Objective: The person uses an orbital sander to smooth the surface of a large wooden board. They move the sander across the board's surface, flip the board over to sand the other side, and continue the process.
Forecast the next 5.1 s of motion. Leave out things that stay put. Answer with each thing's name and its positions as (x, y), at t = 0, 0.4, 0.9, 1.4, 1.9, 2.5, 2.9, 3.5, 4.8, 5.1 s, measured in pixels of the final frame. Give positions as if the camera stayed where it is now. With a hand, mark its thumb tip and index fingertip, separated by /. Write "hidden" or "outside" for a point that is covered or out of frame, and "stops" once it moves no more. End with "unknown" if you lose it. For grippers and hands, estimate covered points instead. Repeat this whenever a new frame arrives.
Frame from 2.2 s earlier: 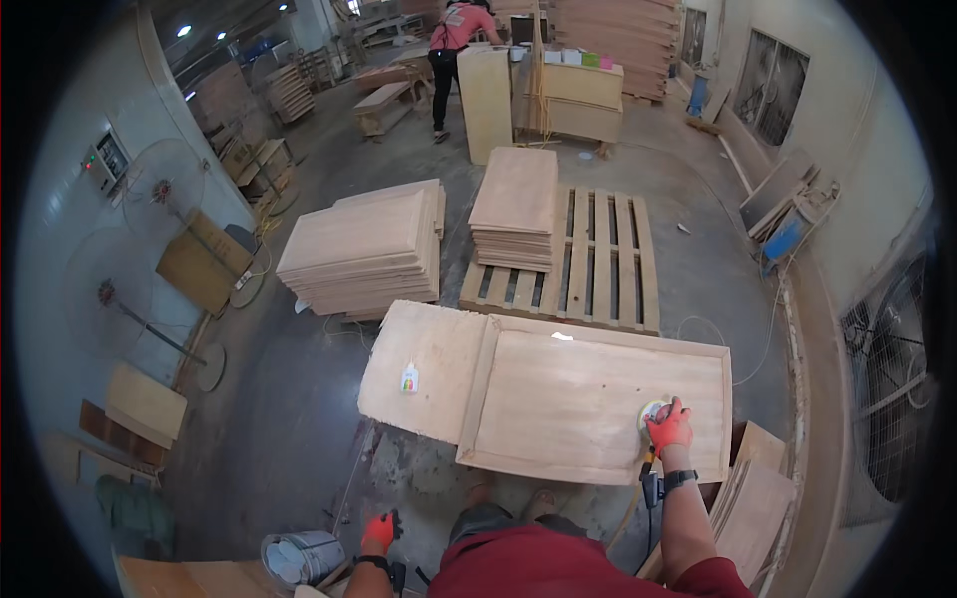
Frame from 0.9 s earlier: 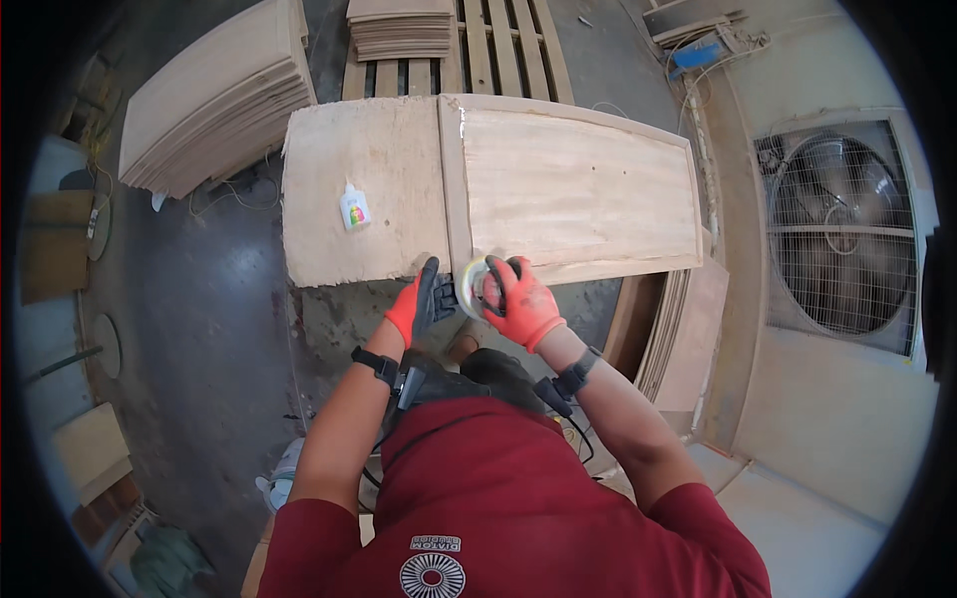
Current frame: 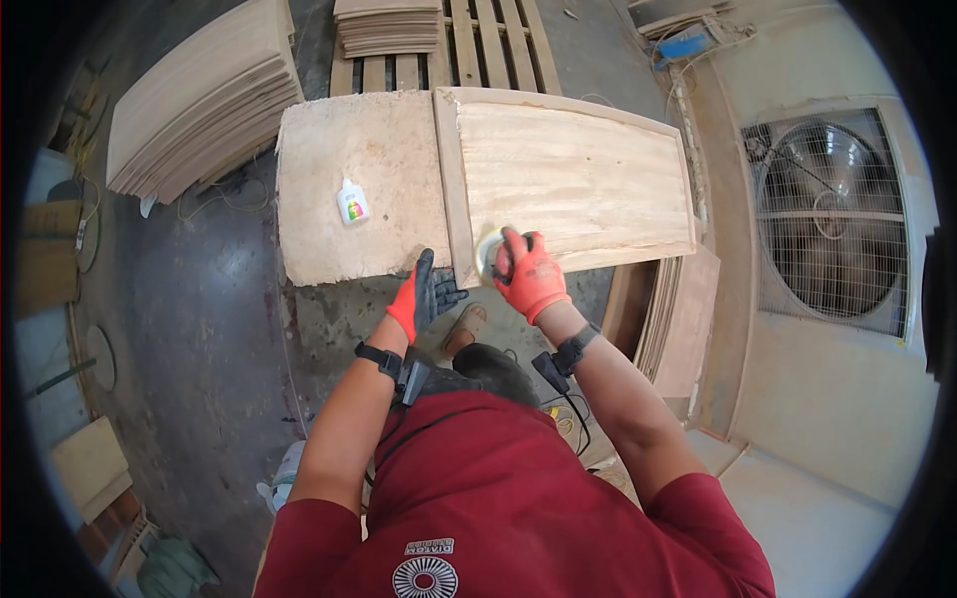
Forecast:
orbital sander: (498, 257) (497, 231) (469, 201) (467, 152) (474, 117) (488, 97) (469, 100) (555, 102) (635, 121) (562, 101)
left hand: (424, 249)/(455, 272) (428, 250)/(455, 276) (431, 251)/(460, 279) (452, 284)/(453, 292) (457, 295)/(453, 298) (455, 295)/(452, 298) (451, 296)/(448, 302) (433, 304)/(430, 305) (399, 315)/(398, 314) (412, 317)/(409, 307)
right hand: (497, 282)/(505, 232) (495, 254)/(504, 205) (475, 219)/(482, 170) (472, 167)/(480, 122) (473, 128)/(485, 87) (485, 101)/(508, 68) (470, 107)/(487, 74) (554, 109)/(573, 87) (633, 125)/(645, 108) (562, 110)/(570, 85)

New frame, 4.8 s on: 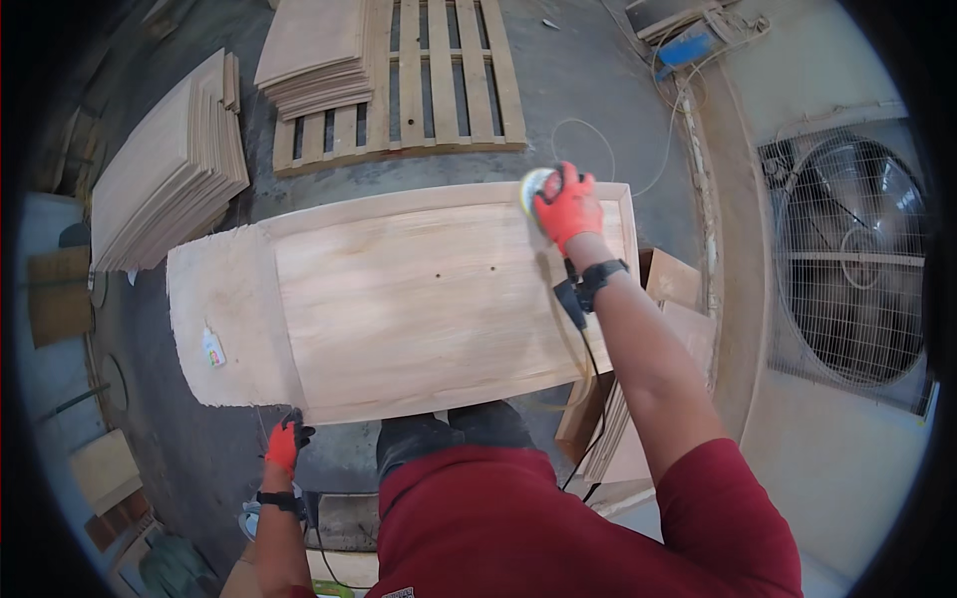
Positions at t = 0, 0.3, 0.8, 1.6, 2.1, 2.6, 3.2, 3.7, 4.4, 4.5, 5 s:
orbital sander: (544, 191) (411, 196) (320, 233) (621, 191) (617, 206) (626, 305) (625, 281) (642, 340) (509, 368) (506, 372) (626, 342)
left hand: (291, 418)/(298, 411) (306, 417)/(310, 405) (311, 413)/(313, 400) (279, 393)/(283, 392) (286, 385)/(287, 394) (284, 382)/(280, 389) (282, 378)/(284, 389) (286, 373)/(293, 381) (291, 357)/(299, 366) (290, 357)/(298, 368) (283, 364)/(292, 379)
right hand: (539, 199)/(564, 167) (410, 210)/(423, 169) (325, 240)/(327, 212) (616, 197)/(639, 174) (615, 222)/(631, 189) (621, 321)/(638, 287) (623, 296)/(635, 268) (633, 353)/(659, 327) (508, 380)/(529, 351) (505, 382)/(524, 353) (623, 346)/(651, 330)

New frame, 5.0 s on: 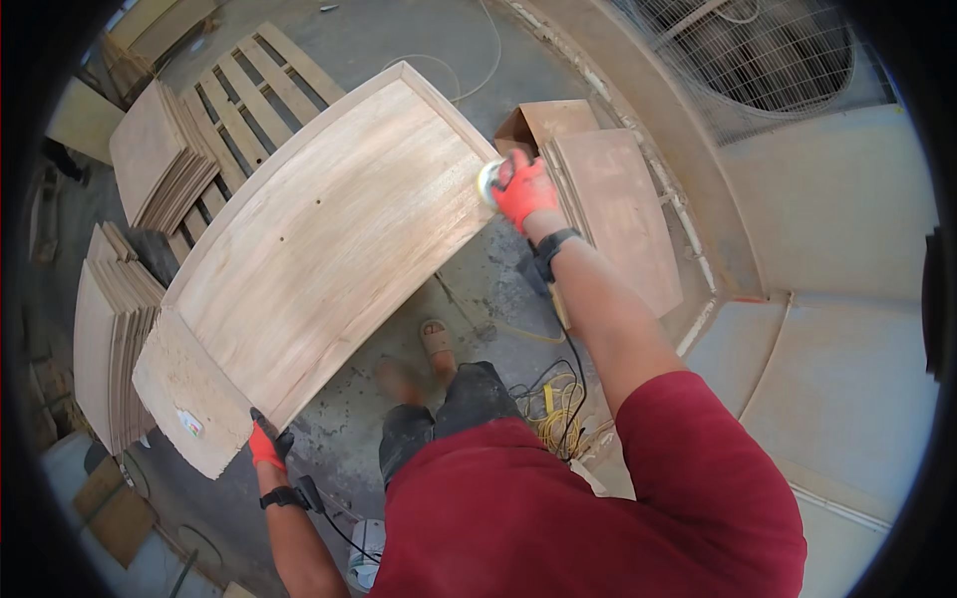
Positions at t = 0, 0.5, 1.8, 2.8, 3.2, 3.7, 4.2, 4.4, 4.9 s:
orbital sander: (499, 181) (526, 182) (272, 405) (328, 333) (468, 208) (496, 225) (512, 241) (501, 206) (398, 217)
left hand: (252, 404)/(272, 415) (249, 405)/(270, 415) (241, 410)/(279, 400) (259, 406)/(283, 401) (255, 414)/(274, 415) (244, 416)/(267, 427) (242, 417)/(263, 434) (244, 416)/(267, 431) (264, 419)/(273, 421)
right hand: (499, 186)/(516, 154) (516, 188)/(542, 158) (291, 417)/(263, 385) (344, 346)/(325, 310) (470, 223)/(483, 182) (488, 243)/(518, 209) (504, 259)/(532, 227) (503, 223)/(516, 187) (405, 231)/(401, 192)

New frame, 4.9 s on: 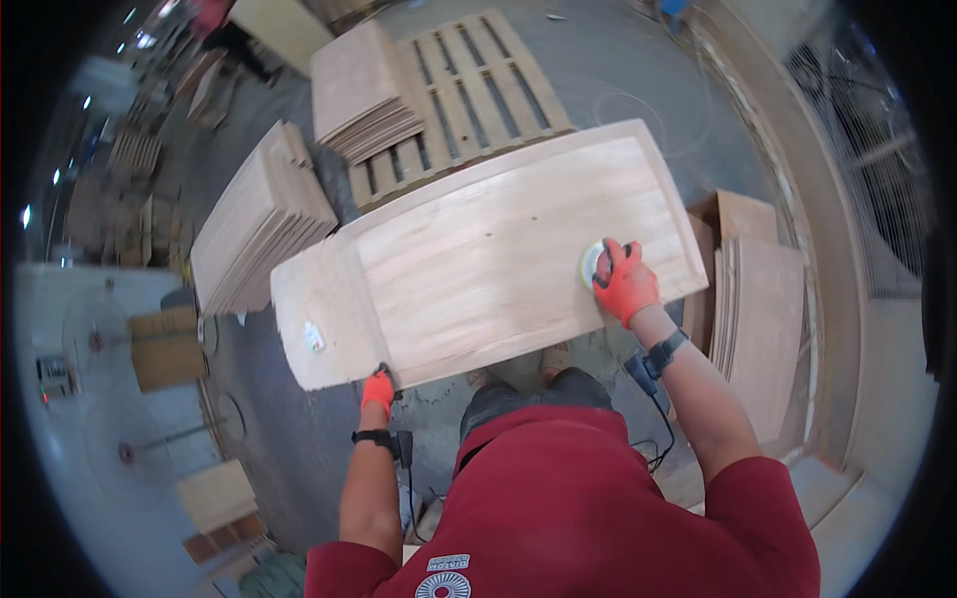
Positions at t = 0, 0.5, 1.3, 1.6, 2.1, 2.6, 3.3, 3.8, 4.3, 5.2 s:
orbital sander: (601, 265) (430, 345) (397, 428) (406, 516) (409, 563) (377, 576) (338, 542) (353, 541) (353, 554) (373, 549)
worn pale blue sanding disc: hidden hidden hidden hidden (420, 575) (388, 581) (373, 590) hidden hidden hidden
left hand: (382, 364)/(388, 369) (396, 395)/(411, 396) (419, 484)/(432, 473) (406, 537)/(412, 515) (416, 574)/(421, 564) (401, 586)/(395, 577) outside/(387, 591) (443, 568)/(453, 560) (520, 593)/(530, 595) (533, 583)/(529, 591)
right hand: (602, 280)/(611, 244) (442, 354)/(422, 325) (410, 433)/(379, 409) (415, 525)/(378, 512) (420, 568)/(385, 563) (391, 578)/(354, 568) (326, 543)/(328, 537) (337, 544)/(338, 533) (337, 560)/(339, 549) (361, 558)/(357, 542)

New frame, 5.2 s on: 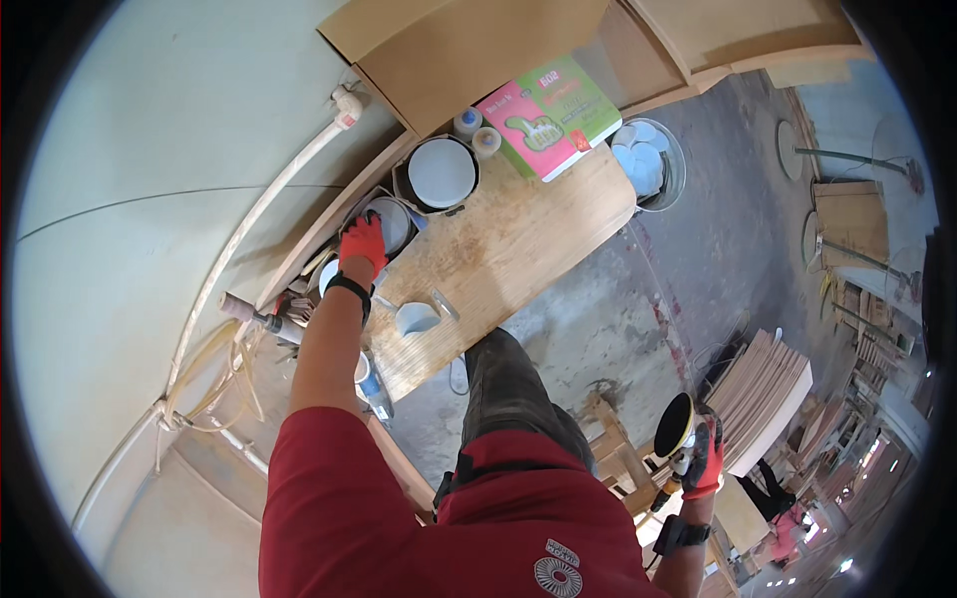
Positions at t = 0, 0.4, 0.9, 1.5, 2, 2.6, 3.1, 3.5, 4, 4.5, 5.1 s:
orbital sander: (683, 434) (681, 437) (661, 436) (633, 512) (600, 568) (625, 574) (634, 570) (632, 555) (621, 525) (635, 518) (645, 528)
fresh blue-grey sanding disc: (384, 226) (386, 226) (347, 198) (644, 454) (614, 536) (645, 545) (648, 563) hidden hidden hidden hidden
left hand: (383, 256)/(371, 221) (377, 251)/(372, 225) (340, 211)/(330, 202) (644, 448)/(641, 438) (616, 546)/(607, 534) (662, 547)/(638, 548) (653, 559)/(629, 564) (658, 548)/(634, 551) (651, 481)/(629, 483) (652, 489)/(626, 488) (647, 488)/(625, 489)
right hand: (701, 430)/(701, 419) (700, 433)/(703, 418) (679, 432)/(684, 416) (635, 520)/(646, 502) (595, 573)/(615, 561) (623, 575)/(621, 579) (635, 572)/(633, 584) (625, 556)/(629, 564) (614, 525)/(625, 527) (625, 520)/(636, 522) (641, 528)/(646, 531)

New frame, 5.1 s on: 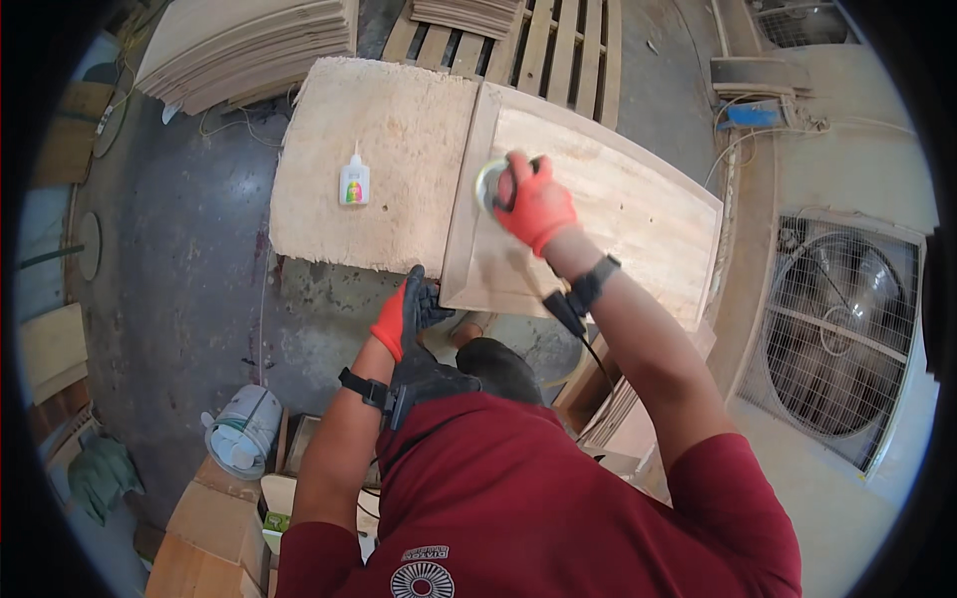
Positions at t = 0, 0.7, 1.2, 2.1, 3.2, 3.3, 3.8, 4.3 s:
orbital sander: (498, 187) (505, 104) (532, 106) (630, 156) (686, 193) (668, 178) (551, 136) (569, 139)
left hand: (415, 266)/(443, 286) (437, 299)/(435, 300) (434, 299)/(433, 301) (411, 284)/(402, 297) (410, 277)/(395, 290) (410, 281)/(393, 292) (431, 285)/(416, 297) (436, 282)/(426, 295)
right hand: (498, 208)/(507, 169) (503, 118)/(522, 79) (526, 113)/(545, 87) (628, 168)/(643, 149) (685, 196)/(703, 186) (665, 183)/(685, 169) (557, 151)/(569, 123) (571, 151)/(584, 126)

